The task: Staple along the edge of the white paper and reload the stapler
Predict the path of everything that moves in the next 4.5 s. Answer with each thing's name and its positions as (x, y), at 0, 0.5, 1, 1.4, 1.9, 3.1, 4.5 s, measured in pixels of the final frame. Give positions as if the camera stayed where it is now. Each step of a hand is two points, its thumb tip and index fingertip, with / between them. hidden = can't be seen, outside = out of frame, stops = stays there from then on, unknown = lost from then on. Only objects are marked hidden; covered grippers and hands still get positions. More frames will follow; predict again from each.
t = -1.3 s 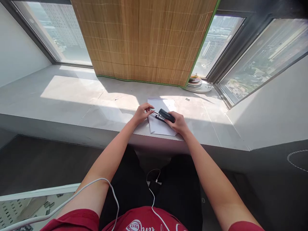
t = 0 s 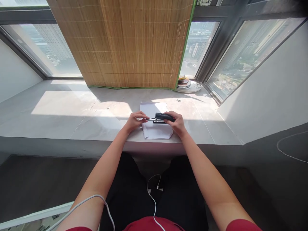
black stapler: (163, 118) (153, 124) (150, 119) (155, 120) (179, 102) (175, 108) (175, 107)
left hand: (148, 120)/(149, 117) (150, 131)/(149, 118) (142, 112)/(143, 112) (141, 108)/(142, 108) (152, 102)/(151, 104) (157, 107)/(159, 109) (159, 110)/(160, 113)
right hand: (163, 119)/(163, 115) (153, 126)/(151, 122) (151, 122)/(150, 117) (157, 121)/(156, 117) (179, 106)/(179, 101) (173, 109)/(170, 107) (173, 109)/(170, 107)

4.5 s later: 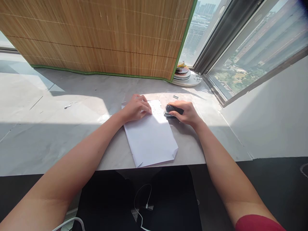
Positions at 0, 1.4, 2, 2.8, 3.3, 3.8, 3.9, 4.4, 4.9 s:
black stapler: (173, 111) (167, 112) (164, 113) (179, 114) stops
left hand: (149, 112)/(151, 116) (156, 126)/(164, 124) (157, 126)/(164, 124) (156, 127)/(163, 120) (155, 130)/(163, 122) (155, 131)/(163, 121) (155, 131)/(163, 121) stops
right hand: (170, 112)/(165, 108) (165, 113)/(161, 112) (164, 114)/(161, 116) (161, 167)/(156, 163) (143, 224)/(141, 226) (149, 218)/(138, 224) (151, 217)/(140, 226) (150, 195)/(142, 195) (150, 196)/(142, 196)

